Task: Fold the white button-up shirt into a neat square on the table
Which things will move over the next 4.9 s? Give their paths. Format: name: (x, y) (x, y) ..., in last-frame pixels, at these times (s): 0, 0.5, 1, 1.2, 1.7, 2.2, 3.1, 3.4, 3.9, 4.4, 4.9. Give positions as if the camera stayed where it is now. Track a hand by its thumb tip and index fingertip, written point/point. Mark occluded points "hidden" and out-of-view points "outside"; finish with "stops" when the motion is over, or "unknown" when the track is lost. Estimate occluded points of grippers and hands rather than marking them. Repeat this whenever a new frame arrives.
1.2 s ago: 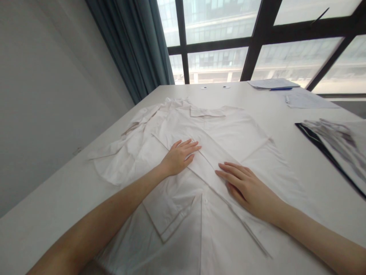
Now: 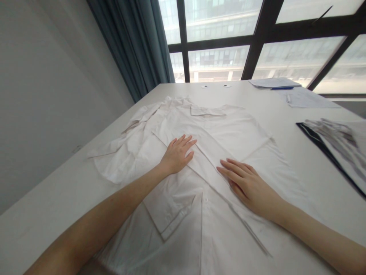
white button-up shirt: (208, 176) (208, 174) (208, 174) (208, 175) (208, 174) (209, 174) (208, 174) (206, 173) (210, 167) (210, 161) (211, 192)
left hand: (192, 152)/(197, 142) (198, 161)/(209, 157) (198, 159)/(208, 157) (197, 159)/(208, 157) (197, 158)/(208, 157) (197, 158)/(208, 157) (194, 153)/(199, 142) (181, 133)/(181, 126) (172, 117)/(169, 114) (160, 109)/(156, 106) (145, 173)/(155, 164)
right hand: (230, 181)/(216, 170) (230, 183)/(215, 172) (234, 178)/(219, 166) (230, 180)/(218, 169) (230, 180)/(218, 169) (230, 180)/(218, 169) (229, 183)/(217, 169) (232, 186)/(219, 172) (252, 119)/(254, 114) (278, 114)/(276, 111) (293, 181)/(281, 176)

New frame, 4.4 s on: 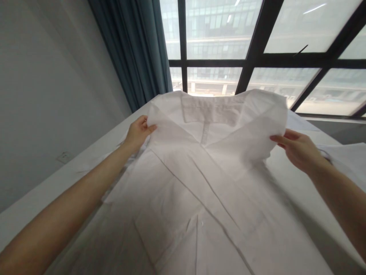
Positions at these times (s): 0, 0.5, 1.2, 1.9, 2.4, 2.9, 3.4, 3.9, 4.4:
white button-up shirt: (206, 180) (206, 213) (208, 205) (211, 211) (211, 206) (211, 203) (210, 207) (210, 209) (210, 210)
left hand: (159, 125)/(155, 121) (139, 191)/(150, 181) (145, 199)/(161, 187) (164, 237)/(179, 231) (145, 189)/(147, 182) (145, 195)/(150, 179) (149, 197)/(151, 186) (172, 248)/(167, 249) (170, 262)/(164, 263)
right hand: (268, 137)/(267, 133) (284, 203)/(273, 197) (267, 228)/(255, 206) (262, 248)/(253, 251) (283, 209)/(281, 199) unknown

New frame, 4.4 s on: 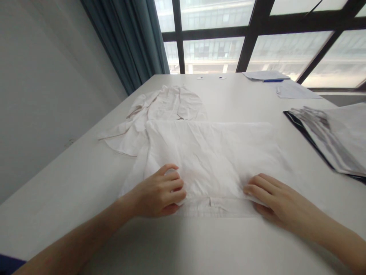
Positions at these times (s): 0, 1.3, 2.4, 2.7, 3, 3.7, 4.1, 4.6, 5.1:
left hand: (181, 200)/(176, 201) (191, 221)/(205, 206) (152, 155)/(153, 143) (152, 158)/(156, 145) (152, 158)/(157, 147) (150, 161)/(156, 150) (147, 161)/(155, 150) (167, 169)/(168, 164) (186, 203)/(178, 203)
right hand: (258, 198)/(246, 198) (243, 214)/(226, 206) (278, 162)/(278, 151) (284, 159)/(278, 149) (284, 159)/(279, 151) (285, 160)/(278, 153) (283, 161)/(275, 155) (276, 164)/(274, 153) (244, 203)/(243, 200)

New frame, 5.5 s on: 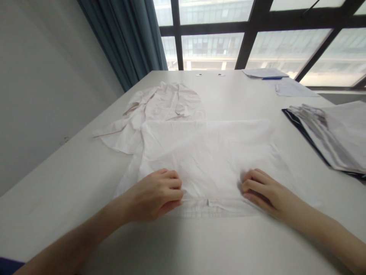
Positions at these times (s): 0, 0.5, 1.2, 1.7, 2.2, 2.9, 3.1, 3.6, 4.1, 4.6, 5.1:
white button-up shirt: (209, 163) (209, 164) (209, 164) (210, 165) (220, 178) (218, 180) (220, 180) (219, 179) (219, 178) (219, 173) (219, 174)
left hand: (181, 200)/(173, 205) (189, 197)/(187, 192) (184, 219)/(205, 204) (171, 169)/(176, 153) (189, 156)/(194, 144) (160, 128)/(162, 124) (152, 125)/(153, 126) (153, 122)/(153, 125) (158, 126)/(157, 129) (157, 124)/(154, 122) (155, 127)/(149, 120)
right hand: (245, 194)/(245, 198) (242, 200)/(248, 200) (246, 198)/(247, 197) (273, 158)/(277, 147) (283, 154)/(280, 148) (263, 134)/(265, 126) (277, 131)/(285, 130) (276, 132)/(277, 132) (278, 131)/(278, 128) (281, 128)/(284, 122) (280, 130)/(284, 123)

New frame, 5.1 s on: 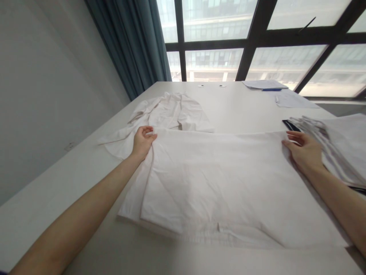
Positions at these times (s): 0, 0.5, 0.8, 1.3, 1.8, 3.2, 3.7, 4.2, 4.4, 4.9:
left hand: (158, 135)/(152, 129) (196, 145)/(202, 139) (210, 154)/(212, 141) (180, 148)/(180, 135) (178, 147)/(179, 138) (190, 215)/(205, 188) (190, 214)/(204, 187) (190, 209)/(205, 187) (190, 209)/(205, 188) unknown
right hand: (281, 141)/(285, 134) (238, 146)/(229, 139) (227, 149)/(220, 140) (259, 147)/(258, 138) (263, 148)/(259, 139) (230, 199)/(219, 178) (264, 219)/(251, 193) (288, 191)/(275, 175) (239, 180)/(227, 165) (226, 148)/(222, 138)

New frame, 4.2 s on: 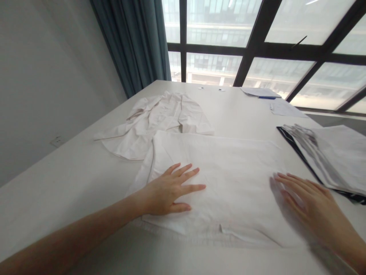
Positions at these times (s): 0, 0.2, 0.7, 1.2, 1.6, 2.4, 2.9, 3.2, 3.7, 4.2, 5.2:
right hand: (282, 193)/(271, 178) (238, 181)/(227, 167) (225, 151)/(221, 140) (238, 147)/(236, 139) unknown

